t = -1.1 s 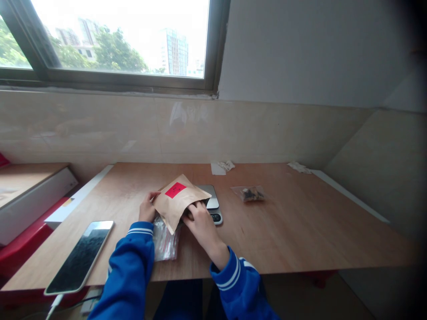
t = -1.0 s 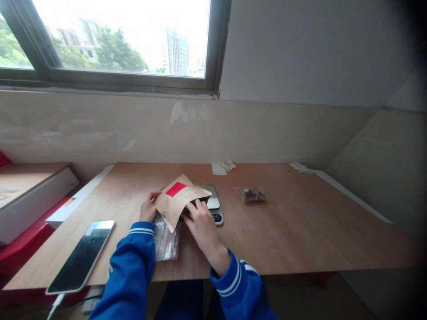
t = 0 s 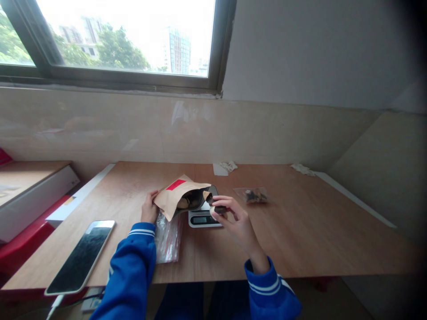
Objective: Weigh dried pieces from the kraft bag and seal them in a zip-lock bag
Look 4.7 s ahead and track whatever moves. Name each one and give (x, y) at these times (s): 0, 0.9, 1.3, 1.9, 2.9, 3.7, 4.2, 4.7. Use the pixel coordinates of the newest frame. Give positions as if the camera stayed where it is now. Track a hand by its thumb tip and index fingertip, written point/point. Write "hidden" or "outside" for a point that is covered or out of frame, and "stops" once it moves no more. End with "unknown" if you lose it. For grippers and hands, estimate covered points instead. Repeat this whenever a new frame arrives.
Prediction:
kraft paper bag with red label: (180, 195) (172, 178) (165, 172) (165, 172) (166, 172) (180, 192) (182, 199) (180, 194)
right hand: (216, 214)/(214, 207) (203, 196)/(201, 192) (200, 203)/(197, 192) (202, 203)/(203, 201) (220, 194)/(216, 189) (191, 193)/(185, 196) (186, 204)/(182, 197) (194, 201)/(185, 198)

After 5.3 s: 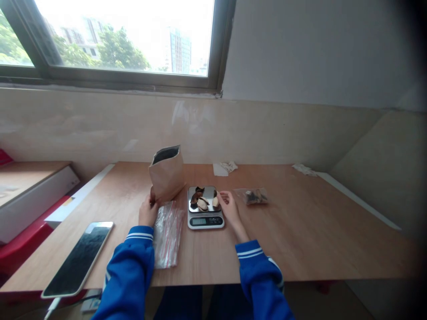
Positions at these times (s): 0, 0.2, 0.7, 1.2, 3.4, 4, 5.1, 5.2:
kraft paper bag with red label: (167, 175) (162, 172) (165, 173) (164, 173) (181, 197) (180, 195) (164, 173) (164, 173)
curved brown dried peel: hidden hidden hidden hidden hidden (212, 189) (210, 198) (210, 198)
right hand: (218, 194)/(219, 194) (215, 192)/(215, 192) (209, 200)/(208, 194) (210, 200)/(208, 196) unknown

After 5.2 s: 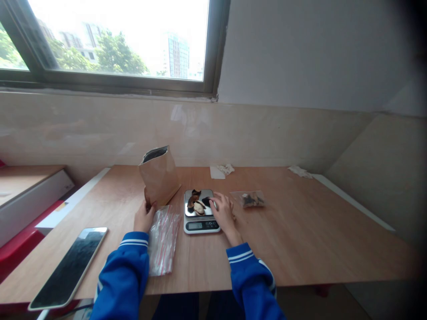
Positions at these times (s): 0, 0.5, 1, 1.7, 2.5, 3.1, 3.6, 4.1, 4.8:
kraft paper bag with red label: (160, 177) (169, 181) (179, 198) (180, 202) (176, 195) (150, 176) (159, 177) stops
small dried peel fragment: hidden hidden hidden hidden (195, 198) (212, 208) stops
left hand: (156, 202)/(153, 198) (157, 206)/(155, 199) (156, 208)/(158, 199) (157, 207)/(158, 200) (157, 207)/(158, 199) (152, 201)/(150, 200) (157, 203)/(153, 200) (136, 209)/(139, 205) (154, 247)/(156, 236)
right hand: (212, 201)/(208, 199) (215, 194)/(204, 186) (193, 206)/(182, 204) (179, 201)/(178, 194) (194, 199)/(192, 198) (216, 206)/(216, 209) (224, 208)/(221, 204) (231, 220)/(226, 216) (238, 223)/(235, 217)

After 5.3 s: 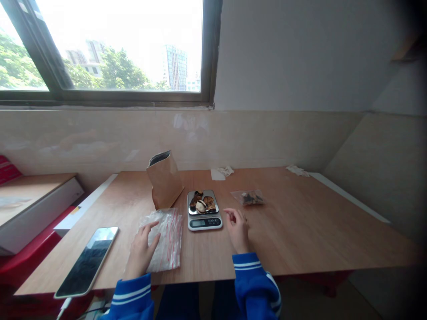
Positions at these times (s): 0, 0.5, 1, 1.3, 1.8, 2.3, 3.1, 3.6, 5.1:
round pale dried peel: (201, 207) (208, 206) (244, 216) (261, 224) stops
pale dried peel with dark edge: (228, 211) (228, 211) (235, 218) (238, 221) (222, 212) (201, 205) (200, 237) (203, 210) (206, 204)
left hand: (159, 233)/(158, 225) (163, 227)/(160, 220) (164, 229)/(165, 226) (164, 229)/(165, 227) (163, 229)/(164, 226) (162, 229)/(164, 227) (162, 230)/(164, 227) (163, 230)/(164, 227) (173, 223)/(173, 212)
right hand: (228, 215)/(224, 213) (208, 211)/(212, 202) (241, 217)/(245, 210) (241, 224)/(234, 214) (224, 215)/(219, 210) (207, 206)/(206, 202) (201, 235)/(199, 224) (206, 213)/(202, 208) (215, 218)/(207, 216)

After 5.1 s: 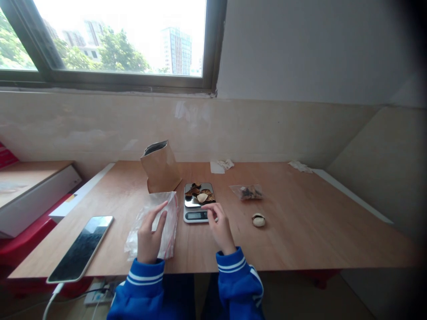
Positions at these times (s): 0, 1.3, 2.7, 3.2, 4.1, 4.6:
dark brown dried peel: (195, 188) (195, 188) (193, 184) (220, 183) (225, 215) (235, 213)
left hand: (166, 215)/(166, 204) (189, 181)/(192, 179) (195, 183)/(193, 182) (220, 187)/(220, 182) (230, 220)/(231, 209) (228, 221)/(234, 217)
right hand: (211, 211)/(203, 209) (229, 210)/(223, 207) (231, 211)/(224, 208) (238, 207)/(232, 201) (230, 207)/(227, 209) (234, 213)/(230, 205)

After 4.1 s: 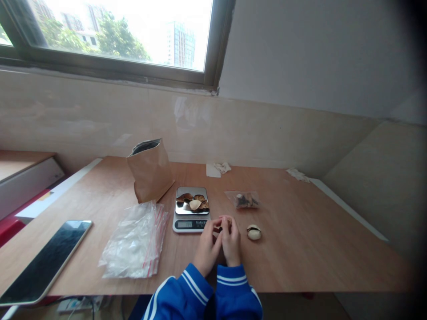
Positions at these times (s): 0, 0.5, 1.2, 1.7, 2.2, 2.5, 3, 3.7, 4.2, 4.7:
round pale dried peel: (254, 232) (254, 232) (254, 232) (254, 232) (256, 232) (255, 232) (203, 193) (188, 197) stops
dark brown dried peel: (218, 228) (229, 226) (224, 226) (225, 223) (224, 227) (224, 227) (224, 227) (224, 227) (225, 227) (225, 231)
reddish-brown dried peel: (185, 198) (185, 198) (185, 197) (180, 197) (224, 234) (226, 237) hidden hidden hidden hidden
left hand: (224, 233)/(225, 221) (221, 234)/(228, 230) (179, 202)/(178, 190) (175, 200)/(176, 196) (216, 236)/(221, 232) (225, 248)/(233, 248) (243, 259)/(243, 247) (240, 267)/(244, 248) (231, 264)/(240, 252) (213, 255)/(222, 253)
right hand: (224, 219)/(220, 220) (228, 224)/(224, 214) (223, 228)/(221, 216) (226, 225)/(224, 216) (254, 232)/(256, 224) (251, 232)/(255, 225) (201, 197)/(205, 190) (220, 208)/(219, 202) (229, 223)/(226, 218) (219, 228)/(222, 220)

